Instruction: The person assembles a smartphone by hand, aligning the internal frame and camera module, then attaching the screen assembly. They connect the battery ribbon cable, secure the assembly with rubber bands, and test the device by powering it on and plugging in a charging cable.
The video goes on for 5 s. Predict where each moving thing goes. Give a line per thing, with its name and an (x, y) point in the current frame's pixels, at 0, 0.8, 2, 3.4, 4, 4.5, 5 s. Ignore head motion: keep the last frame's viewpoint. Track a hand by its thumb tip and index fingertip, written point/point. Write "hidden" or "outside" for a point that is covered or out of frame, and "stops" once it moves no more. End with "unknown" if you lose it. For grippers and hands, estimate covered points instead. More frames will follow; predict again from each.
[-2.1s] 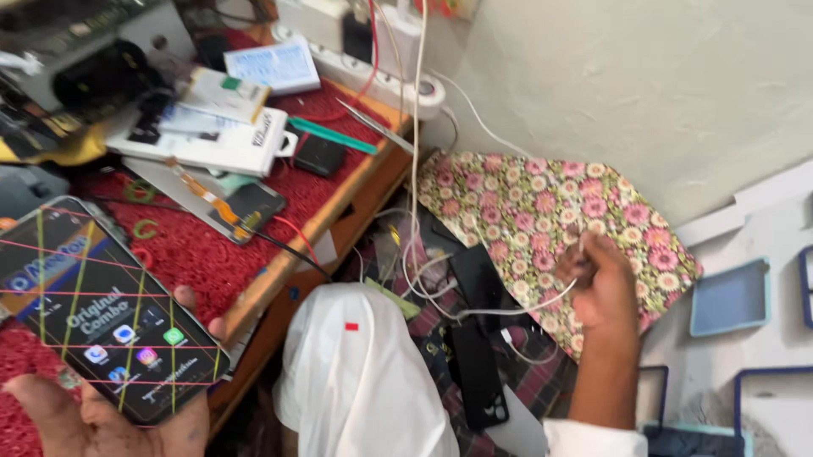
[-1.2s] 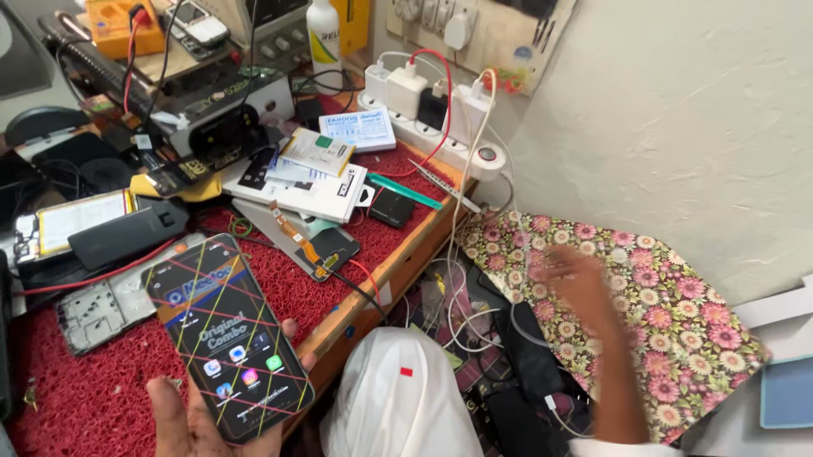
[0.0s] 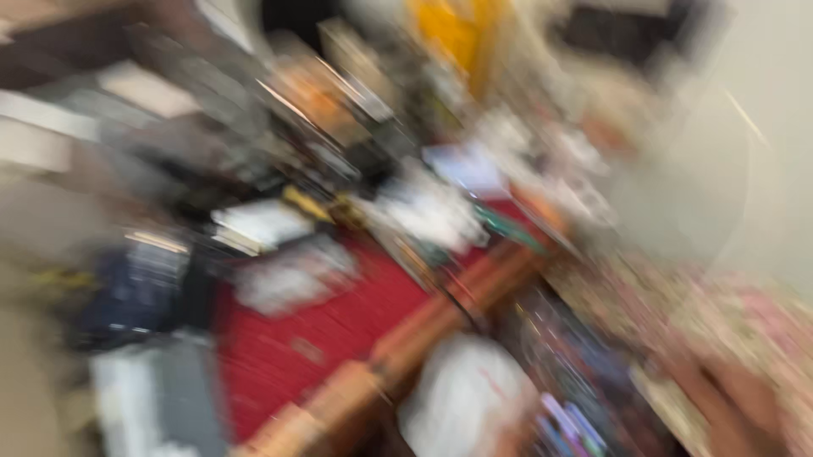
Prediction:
smartphone wrapped in rubber bands: hidden (506, 392) (333, 352) (320, 347) (314, 343) stops
red charging cable: (550, 156) (550, 156) (550, 156) (405, 136) (360, 82) (334, 76) (341, 66)
black ESD screen protector sleeve: hidden hidden hidden hidden (178, 192) (147, 218) (157, 268)
flat white product box: (426, 216) (426, 216) (426, 216) (426, 216) (394, 216) (388, 226) (356, 244)
white paper slip: hidden hidden (417, 202) (417, 163) (417, 148) (414, 145) (397, 178)
right hand: (677, 345)/(663, 344) (620, 441)/(623, 446) (470, 206)/(466, 200) (444, 129)/(442, 134) (437, 66)/(433, 69) (441, 45)/(434, 53) (463, 24)/(450, 35)

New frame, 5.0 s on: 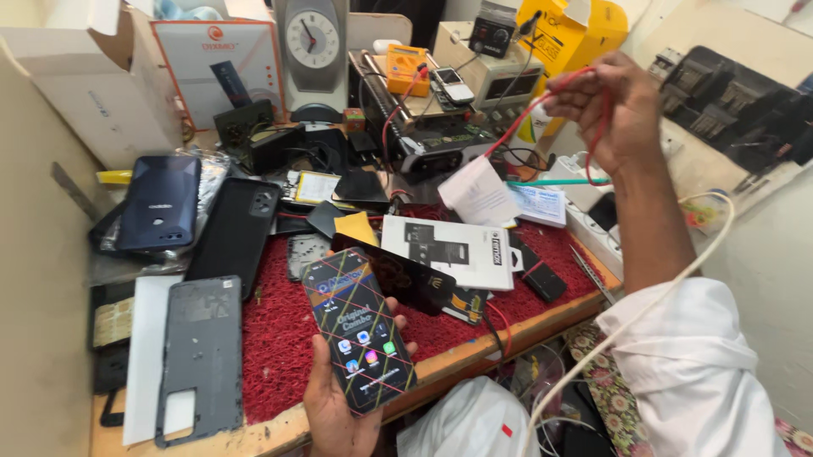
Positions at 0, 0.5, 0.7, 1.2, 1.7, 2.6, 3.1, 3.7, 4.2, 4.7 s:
smartphone wrapped in rubber bands: (358, 330) (359, 330) (340, 334) (209, 355) (206, 354) (215, 351) (211, 351) (198, 310) (184, 165) (183, 165)
red charging cable: (559, 86) (495, 141) (400, 232) (400, 232) (400, 232) (400, 232) (391, 234) (344, 156) (457, 293) (447, 286)
black phone case: (235, 231) (235, 231) (235, 231) (230, 226) (302, 277) (333, 315) stops
black ESD screen protector sleeve: (406, 277) (377, 330) stops
white paper slip: (479, 193) (460, 195) stops
left hand: (312, 336)/(365, 297) (311, 335)/(363, 294) (288, 344)/(335, 296) (143, 385)/(192, 321) (140, 384)/(192, 319) (154, 376)/(201, 314) (151, 377)/(207, 315) (138, 336)/(195, 271) (123, 187)/(170, 126) (127, 193)/(175, 127)
right hand: (616, 68)/(597, 74) (533, 121)/(524, 117) (481, 184)/(476, 163) (281, 232)/(260, 218) (335, 240)/(322, 241) (275, 207)/(274, 200) (328, 152)/(324, 158) (401, 84)/(377, 76) (314, 245)/(296, 225) (297, 224)/(293, 231)

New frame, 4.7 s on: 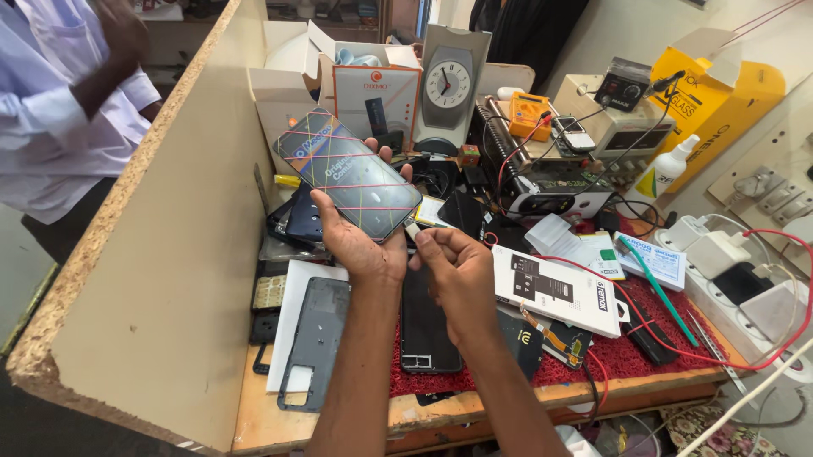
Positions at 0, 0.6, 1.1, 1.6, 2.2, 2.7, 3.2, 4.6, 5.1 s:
smartphone wrapped in rubber bands: (347, 175) (369, 166) (408, 189) (417, 201) (429, 211) (423, 215) (434, 219) (587, 237) (612, 254)
red charging cable: (616, 286) (613, 288) (607, 299) (626, 305) (681, 354) (642, 307) (661, 326) (595, 356) (590, 341)
left hand: (308, 191)/(346, 146) (328, 184)/(383, 142) (357, 199)/(428, 166) (368, 208)/(435, 177) (383, 216)/(442, 189) (378, 221)/(439, 195) (386, 220)/(454, 198) (491, 302)/(514, 307) (439, 454)/(439, 440)
right hand: (423, 237)/(415, 242) (421, 249)/(417, 256) (440, 270)/(433, 261) (433, 284)/(431, 274) (437, 283)/(433, 273) (446, 268)/(432, 281) (476, 296)/(459, 281) (625, 258)/(607, 249) (631, 261)/(639, 261)

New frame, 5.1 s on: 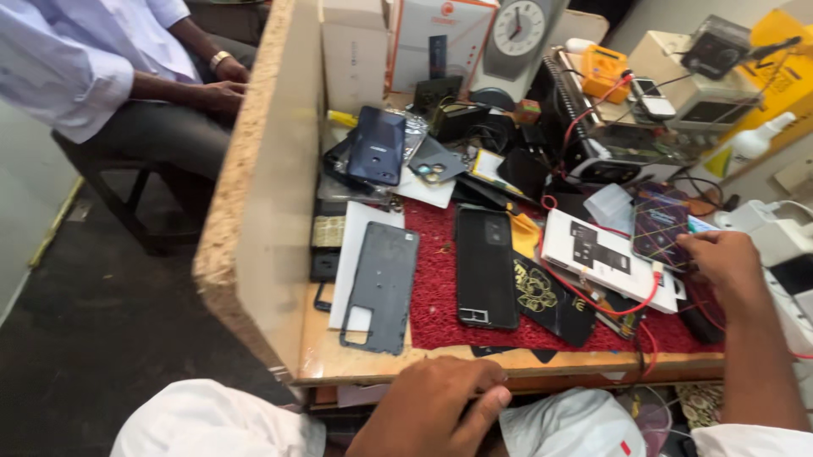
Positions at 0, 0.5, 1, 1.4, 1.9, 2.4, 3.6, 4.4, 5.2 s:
red charging cable: (622, 311) (627, 288) stops
black phone case: (485, 268) (474, 255) (531, 263) (467, 276) stops
black ESD screen protector sleeve: (551, 298) (551, 298) (551, 298) (551, 298) (520, 261) (536, 289) (570, 308) (548, 287) (548, 287)
yellow cloth: (525, 234) (525, 234) (525, 234) (525, 234) (525, 234) (524, 228) (554, 231) hidden hidden
left hand: (502, 396)/(496, 384) (431, 359)/(419, 339) (436, 353)/(428, 340) (438, 344)/(430, 333) (453, 231)/(439, 224) (464, 238)/(459, 235) (460, 238)/(455, 238) (479, 276)/(464, 283) (512, 368)/(495, 369)
right hand: (678, 238)/(685, 239) (442, 297)/(486, 253) (520, 303)/(548, 248) (468, 329)/(490, 265) (482, 276)/(502, 232) (519, 258)/(527, 242) (572, 254)/(569, 243) (480, 210)/(469, 168) (397, 166)/(343, 128)

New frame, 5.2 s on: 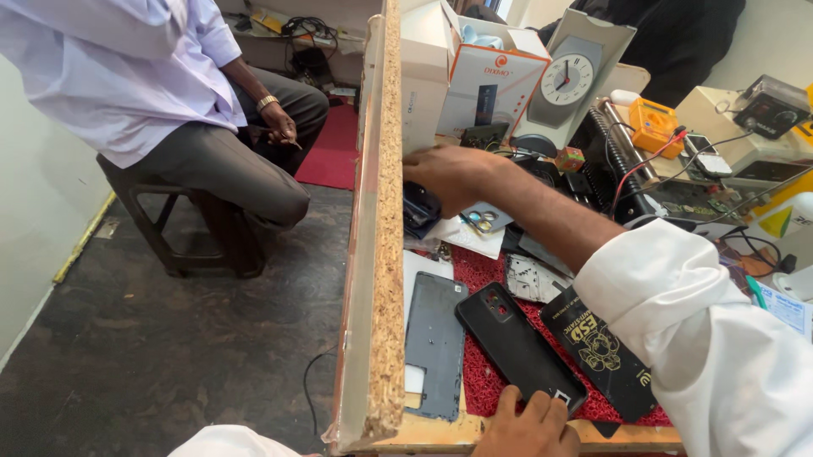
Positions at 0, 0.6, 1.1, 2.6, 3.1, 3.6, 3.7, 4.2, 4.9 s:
dark blue Oppo back cover: (419, 203) (477, 171) (548, 195) (532, 243) (503, 314) (518, 302) stops
opened phone with exposed battery: hidden (427, 192) (419, 204) (446, 190) (443, 190) (449, 191) (449, 190) (449, 191) (443, 197)
clear plastic sleeve: hidden hidden hidden (556, 285) (598, 246) (598, 246) (598, 246) (575, 251) (582, 254)
left hand: (566, 442)/(547, 442) (574, 420)/(565, 412) (579, 417)/(574, 398) (434, 211)/(407, 188) (437, 221)/(408, 181) (437, 220)/(414, 178) (439, 221)/(414, 176) (438, 222)/(413, 170) (444, 235)/(410, 165)
right hand: (446, 216)/(393, 175) (510, 206)/(477, 157) (458, 199)/(404, 163) (575, 270)/(513, 199) (565, 335)/(501, 265) (621, 287)/(607, 243) (618, 292)/(606, 249) (567, 273)/(557, 235) (469, 223)/(436, 160)

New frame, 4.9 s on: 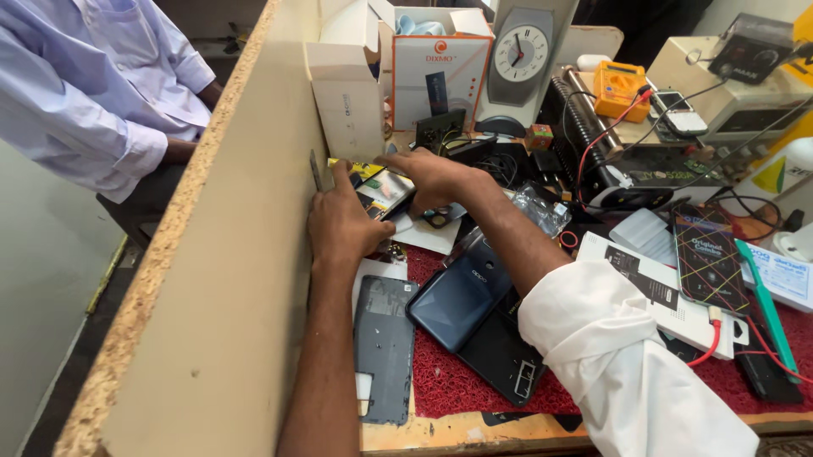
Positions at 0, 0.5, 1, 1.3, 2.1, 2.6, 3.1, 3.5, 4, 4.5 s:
opened phone with exposed battery: (381, 194) (373, 184) (414, 168) (501, 326) outside outside outside outside outside outside
left hand: (387, 233)/(343, 166) (393, 218)/(329, 140) (398, 219)/(400, 195) (429, 381)/(460, 354) outside outside outside outside outside outside
right hand: (417, 217)/(376, 157) (425, 204)/(370, 142) (474, 212)/(435, 118) (553, 397)/(544, 262) outside outside outside outside outside outside

